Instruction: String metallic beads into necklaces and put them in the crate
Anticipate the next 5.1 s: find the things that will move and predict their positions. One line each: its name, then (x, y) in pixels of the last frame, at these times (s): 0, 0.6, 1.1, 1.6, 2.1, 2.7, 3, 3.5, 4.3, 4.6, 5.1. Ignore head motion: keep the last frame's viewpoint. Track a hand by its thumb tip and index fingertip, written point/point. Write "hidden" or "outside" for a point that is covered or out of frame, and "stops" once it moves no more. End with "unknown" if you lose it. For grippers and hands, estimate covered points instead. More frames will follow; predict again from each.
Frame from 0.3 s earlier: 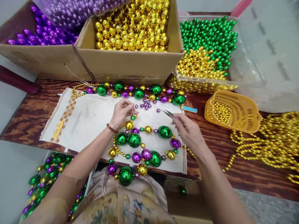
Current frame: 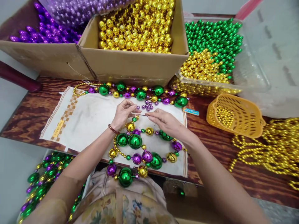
green, purple and gold bead necklace: (139, 149) (139, 150) (139, 150) (143, 150) (143, 150) (143, 150) (147, 152) (147, 151) (143, 146) (144, 144) (144, 133)
pink thread snips: (147, 115) (144, 115) (144, 115) (180, 116) (189, 120) stops
small blue and orange tool: (191, 111) (191, 111) (191, 111) (191, 111) (191, 111) (191, 111) (191, 111) (189, 108) (149, 108) (150, 107) (155, 92)
left hand: (139, 105)/(132, 106) (139, 106)/(134, 107) (140, 106)/(134, 107) (139, 103)/(132, 104) (223, 202)/(216, 201) (156, 123)/(151, 118) (150, 126)/(142, 122) (143, 123)/(140, 118) (144, 120)/(143, 112) (146, 118)/(144, 110) (147, 104)/(143, 98)
right hand: (149, 117)/(143, 116) (143, 117)/(136, 115) (142, 117)/(137, 116) (182, 117)/(180, 114) (243, 146)/(233, 137) (193, 129)/(185, 128) (194, 118)/(189, 118) (194, 113)/(189, 110) (149, 103)/(149, 115) (149, 101)/(152, 113) (153, 95)/(151, 96)

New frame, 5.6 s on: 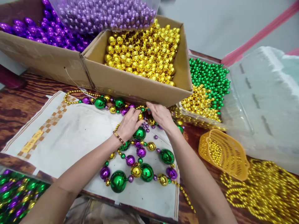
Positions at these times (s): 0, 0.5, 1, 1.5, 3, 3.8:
green, purple and gold bead necklace: (139, 153) (140, 152) (140, 153) (140, 153) (138, 169) (135, 194)
small blue and orange tool: (149, 107) hidden hidden hidden (183, 141) (181, 143)
left hand: (145, 119)/(142, 114) (145, 119)/(143, 113) (145, 118)/(143, 113) (146, 117)/(142, 112) (147, 129)/(147, 124) (147, 150)/(141, 151)
right hand: (147, 103)/(147, 113) (148, 103)/(148, 108) (149, 103)/(148, 109) (148, 102)/(149, 110) (183, 142)/(180, 142) (152, 144)/(148, 147)

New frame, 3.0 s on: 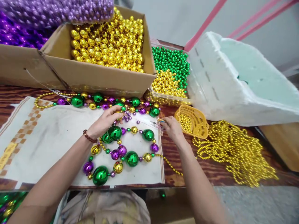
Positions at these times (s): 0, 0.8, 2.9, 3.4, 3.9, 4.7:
green, purple and gold bead necklace: (121, 149) (116, 161) hidden (186, 171) (153, 173) (100, 147)
left hand: (125, 114)/(125, 111) (121, 127)/(119, 131) (80, 169)/(77, 136) (75, 197)/(86, 174) (39, 170)/(42, 161) (8, 167)/(8, 161)
right hand: (161, 121)/(160, 122) (125, 122)/(124, 127) unknown

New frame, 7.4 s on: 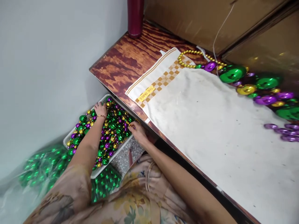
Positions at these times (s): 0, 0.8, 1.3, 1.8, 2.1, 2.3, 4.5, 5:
green, purple and gold bead necklace: (114, 117) (112, 116) (110, 122) hidden hidden hidden hidden hidden
long thin beading needle: hidden hidden hidden hidden hidden hidden (230, 25) (231, 18)
left hand: (105, 107)/(106, 105) (99, 101)/(96, 97) (100, 105)/(96, 104) (129, 130)/(134, 124) (133, 138)/(138, 137) (130, 141)/(135, 139) (219, 67)/(215, 70) (218, 64)/(222, 62)
right hand: (129, 127)/(128, 127) (124, 138)/(125, 133) (138, 145)/(136, 146) (146, 148)/(143, 148) (153, 152)/(148, 149) (155, 155)/(150, 153) unknown

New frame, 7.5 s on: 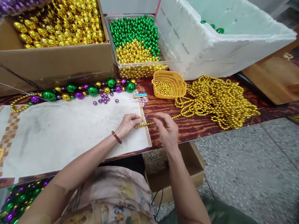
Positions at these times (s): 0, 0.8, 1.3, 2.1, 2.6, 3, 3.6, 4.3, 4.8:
long strand of small gold beads: (149, 124) (166, 118) (162, 116) (147, 120) (146, 121) (144, 121) (142, 122) (145, 122) (146, 124)
long thin beading needle: (105, 119) (107, 112) (103, 112) (105, 111) (103, 113) (102, 113) (101, 114) (103, 115) hidden
left hand: (145, 120)/(142, 123) (151, 115)/(147, 117) (145, 115)/(145, 114) (143, 114)/(142, 117) (142, 115)/(141, 118) (142, 116)/(142, 119) (142, 114)/(142, 118) (144, 116)/(142, 120) (145, 112)/(142, 115)
right hand: (153, 119)/(151, 116) (154, 118)/(153, 116) (145, 116)/(141, 111) (147, 114)/(145, 117) (147, 111)/(144, 111) (143, 115)/(141, 116) (144, 115)/(142, 116) (151, 109)/(150, 113) (148, 111)/(148, 113)

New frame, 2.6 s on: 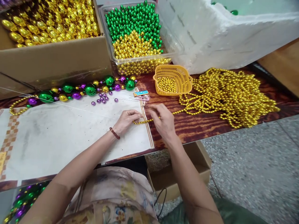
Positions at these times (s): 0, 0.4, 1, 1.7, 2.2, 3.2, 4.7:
long strand of small gold beads: (148, 121) (145, 122) (143, 122) (147, 122) (147, 126) (166, 130) (86, 136)
left hand: (143, 115)/(142, 118) (143, 116)/(143, 119) (143, 114)/(142, 118) (145, 117)/(143, 121) (145, 113)/(142, 115) (137, 123)/(134, 129) outside
right hand: (148, 111)/(145, 111) (144, 115)/(142, 116) (145, 115)/(143, 116) (152, 109)/(151, 113) (149, 111)/(149, 113) (136, 124)/(136, 124) (152, 136)/(157, 123)

